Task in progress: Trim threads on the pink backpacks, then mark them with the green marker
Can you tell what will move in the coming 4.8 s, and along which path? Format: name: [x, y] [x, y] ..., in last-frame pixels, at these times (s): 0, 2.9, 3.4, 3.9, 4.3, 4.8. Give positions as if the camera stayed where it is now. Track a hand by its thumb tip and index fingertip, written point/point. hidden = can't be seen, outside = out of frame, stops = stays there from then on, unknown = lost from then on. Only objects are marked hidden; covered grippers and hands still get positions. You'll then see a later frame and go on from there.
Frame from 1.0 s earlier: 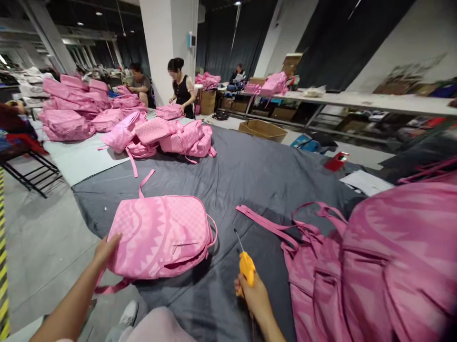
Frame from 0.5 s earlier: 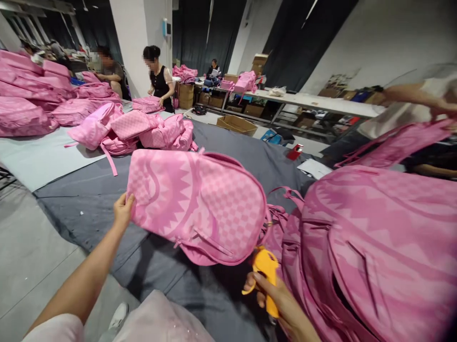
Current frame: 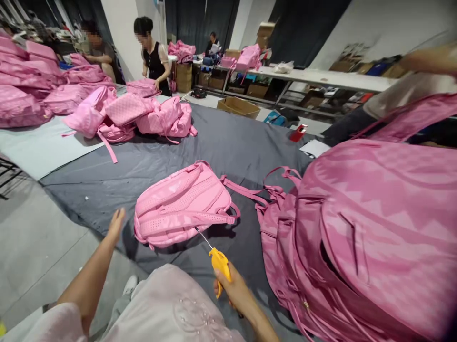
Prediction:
yellow air blow gun: [220, 265] [256, 250] [273, 246] [218, 313] [208, 289] [213, 286]
pink shark-print backpack: [184, 204] [197, 223] [200, 222] [200, 219] [198, 217] [205, 212]
left hand: [143, 202]/[138, 196] [205, 267]/[202, 242] [205, 245]/[205, 242] [192, 234]/[193, 226] [168, 222]/[171, 228] [174, 214]/[183, 223]
right hand: [214, 264]/[215, 265] [255, 244]/[262, 250] [261, 257]/[266, 262] [215, 318]/[223, 330] [201, 292]/[206, 301] [208, 291]/[214, 297]

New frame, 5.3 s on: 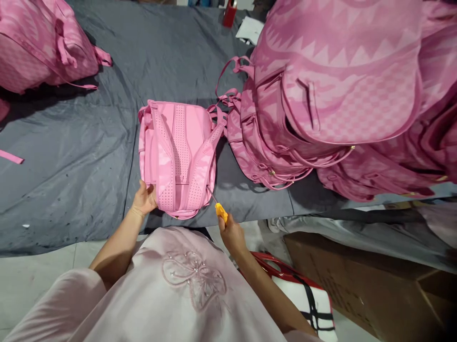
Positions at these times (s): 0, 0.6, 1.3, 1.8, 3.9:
yellow air blow gun: [221, 213] [213, 243] [205, 224] [201, 233] [227, 221]
pink shark-print backpack: [178, 159] [179, 155] [183, 142] [163, 159] [180, 167]
left hand: [142, 177]/[160, 178] [147, 173]/[165, 176] [193, 177]/[196, 160] [178, 229]/[176, 218] [180, 155]/[176, 164]
right hand: [219, 217]/[222, 219] [213, 247]/[215, 249] [203, 232]/[205, 232] [200, 237]/[202, 235] [221, 213]/[227, 224]

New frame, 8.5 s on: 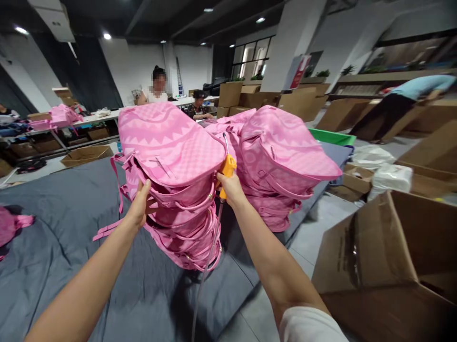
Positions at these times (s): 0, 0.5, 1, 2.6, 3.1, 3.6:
yellow air blow gun: [228, 171] [122, 238] outside hidden outside outside
pink shark-print backpack: [171, 147] [149, 156] stops
pink shark-print backpack: hidden outside outside hidden [28, 250] [28, 250]

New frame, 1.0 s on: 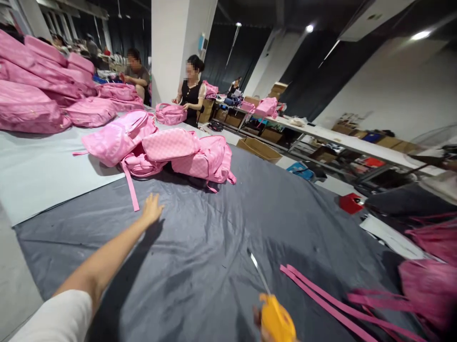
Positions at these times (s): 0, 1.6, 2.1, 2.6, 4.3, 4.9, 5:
yellow air blow gun: [276, 318] hidden outside outside hidden outside outside
pink shark-print backpack: [170, 144] hidden outside hidden outside outside outside
pink shark-print backpack: [200, 159] hidden [289, 242] stops
pink shark-print backpack: [223, 163] hidden [220, 197] stops
pink shark-print backpack: [118, 136] hidden [64, 229] stops
pink shark-print backpack: [143, 165] hidden [121, 243] stops

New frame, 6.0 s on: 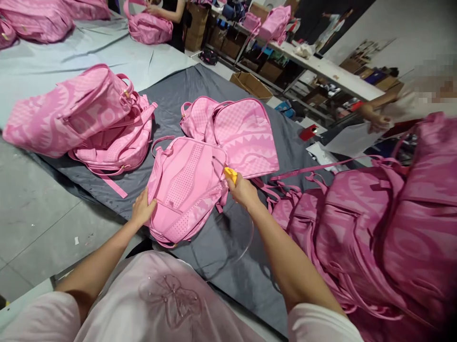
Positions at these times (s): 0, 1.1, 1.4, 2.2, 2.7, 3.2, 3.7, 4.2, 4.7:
yellow air blow gun: [231, 175] [184, 179] [197, 191] [242, 230] [239, 232] [198, 248] [187, 236] [197, 240] [201, 245]
left hand: [155, 200]/[147, 188] [159, 190]/[159, 186] [169, 199]/[171, 188] [181, 204]/[185, 206] [193, 217]/[191, 207] [152, 190]/[151, 195] [153, 187]/[155, 194] [148, 186]/[159, 192] [142, 189]/[157, 196]
right hand: [228, 179]/[233, 178] [181, 180]/[188, 182] [196, 186]/[203, 190] [238, 235]/[235, 233] [238, 236]/[240, 233] [196, 255]/[201, 258] [186, 244]/[191, 245] [195, 244]/[199, 246] [197, 248]/[201, 249]

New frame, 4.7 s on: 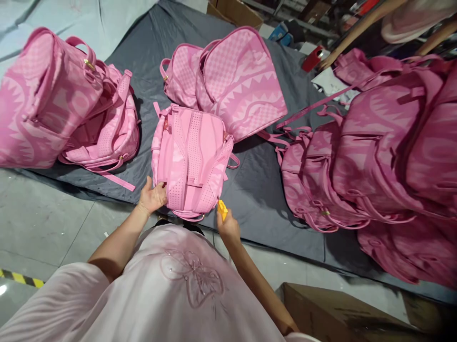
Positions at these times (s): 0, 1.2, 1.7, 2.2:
yellow air blow gun: [222, 210] [205, 237] [209, 238] [224, 238]
left hand: [148, 176]/[166, 178] [172, 190]/[169, 178] [196, 198]/[209, 180] [190, 210]/[189, 208]
right hand: [219, 214]/[222, 214] [205, 245]/[208, 244] [207, 244]/[209, 240] [220, 241]/[219, 238]

